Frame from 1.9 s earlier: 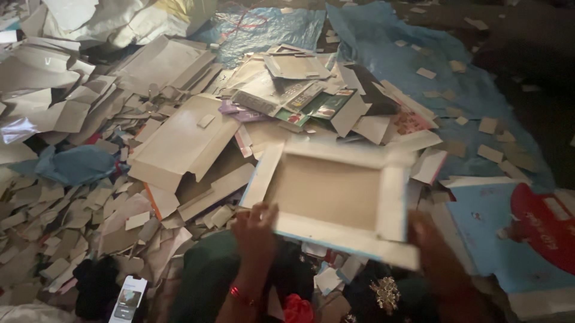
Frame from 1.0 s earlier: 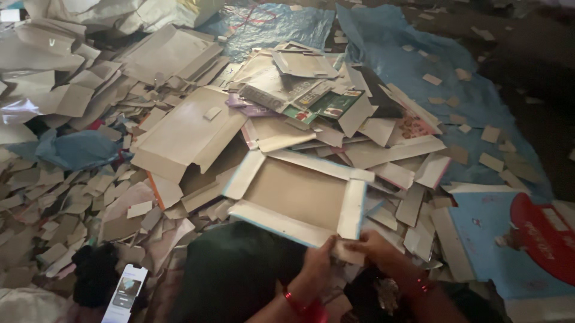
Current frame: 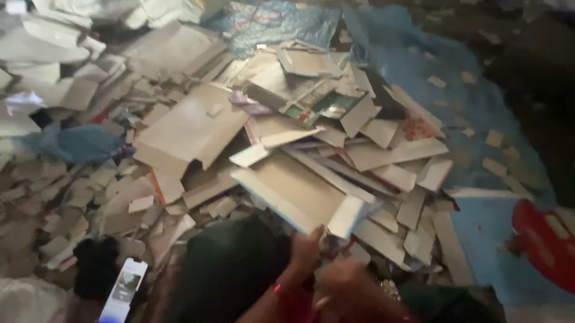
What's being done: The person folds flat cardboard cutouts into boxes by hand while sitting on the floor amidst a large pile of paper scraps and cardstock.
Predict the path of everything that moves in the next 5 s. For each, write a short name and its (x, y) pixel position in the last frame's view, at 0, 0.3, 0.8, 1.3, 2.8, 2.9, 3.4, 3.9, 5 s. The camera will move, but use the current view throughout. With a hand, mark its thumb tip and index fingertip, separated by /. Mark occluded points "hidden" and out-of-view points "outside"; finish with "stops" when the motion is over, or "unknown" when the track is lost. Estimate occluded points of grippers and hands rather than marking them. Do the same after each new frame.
light blue Kid Cub cardboard box: (301, 192) (323, 191) (309, 194) (303, 192) (358, 215) (360, 214) (367, 179) (367, 170) (336, 196)
left hand: (320, 230)/(324, 238) (326, 238)/(332, 237) (330, 236)/(334, 231) (327, 233)/(325, 233) (283, 215)/(277, 205) (282, 216)/(275, 203) (270, 201)/(267, 200) (302, 218)/(298, 217) (273, 211)/(284, 210)
right hand: (333, 281)/(330, 259) (364, 229)/(363, 217) (343, 234)/(344, 233) (326, 253)/(325, 248) (421, 218)/(419, 217) (422, 226)/(423, 223) (429, 214)/(427, 216) (414, 230)/(410, 209) (378, 237)/(379, 220)

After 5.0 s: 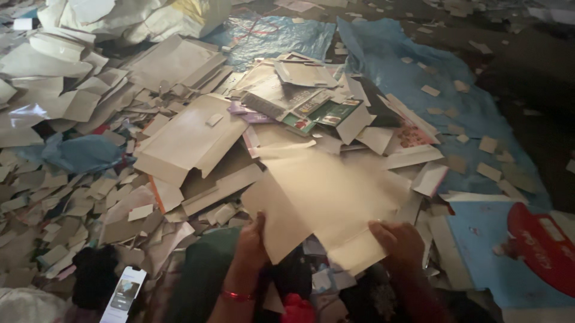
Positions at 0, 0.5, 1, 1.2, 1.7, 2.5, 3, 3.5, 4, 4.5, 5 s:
light blue Kid Cub cardboard box: (325, 202) (517, 159) (515, 246) (509, 249) stops
light blue Kid Cub cardboard box: hidden (325, 202) (325, 202) (325, 202) (325, 202) (326, 225) (275, 192) (278, 202) (279, 202) (294, 192) (282, 199)
left hand: (267, 219)/(278, 217) (272, 220)/(284, 219) (283, 224)/(292, 226) (287, 226)/(293, 227) (303, 233)/(308, 231) (315, 255)/(318, 250) (311, 245)/(307, 243) (314, 244)/(315, 240) (303, 239)/(304, 234) (326, 257)/(327, 252) (315, 243)/(313, 244)
right hand: (369, 242)/(369, 225) (537, 245)/(549, 242) (535, 299)/(566, 306) (472, 255)/(498, 238) (354, 234)/(356, 218) (337, 272)/(346, 249) (331, 252)/(331, 253) (317, 256)/(316, 252) (333, 255)/(342, 223) (355, 249)/(353, 232) (319, 254)/(316, 253)

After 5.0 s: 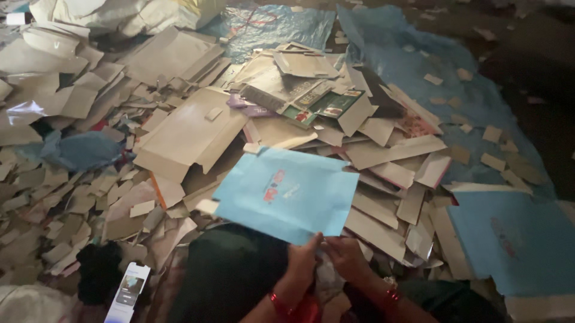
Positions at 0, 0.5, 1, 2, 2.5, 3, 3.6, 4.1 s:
light blue Kid Cub cardboard box: (286, 193) (286, 195) (260, 189) (311, 202) (288, 183) (283, 190) (325, 173) (292, 197)
left hand: (319, 237)/(317, 238) (327, 239)/(325, 238) (305, 215)/(291, 211) (339, 244)/(345, 250) (327, 240)/(327, 240) (309, 227)/(314, 237) (334, 253)/(337, 252) (323, 236)/(326, 238)
right hand: (323, 247)/(320, 246) (327, 271)/(331, 272) (315, 302)/(311, 280) (358, 226)/(353, 225) (329, 253)/(337, 261) (317, 284)/(317, 274) (388, 214)/(387, 217) (329, 243)/(328, 240)

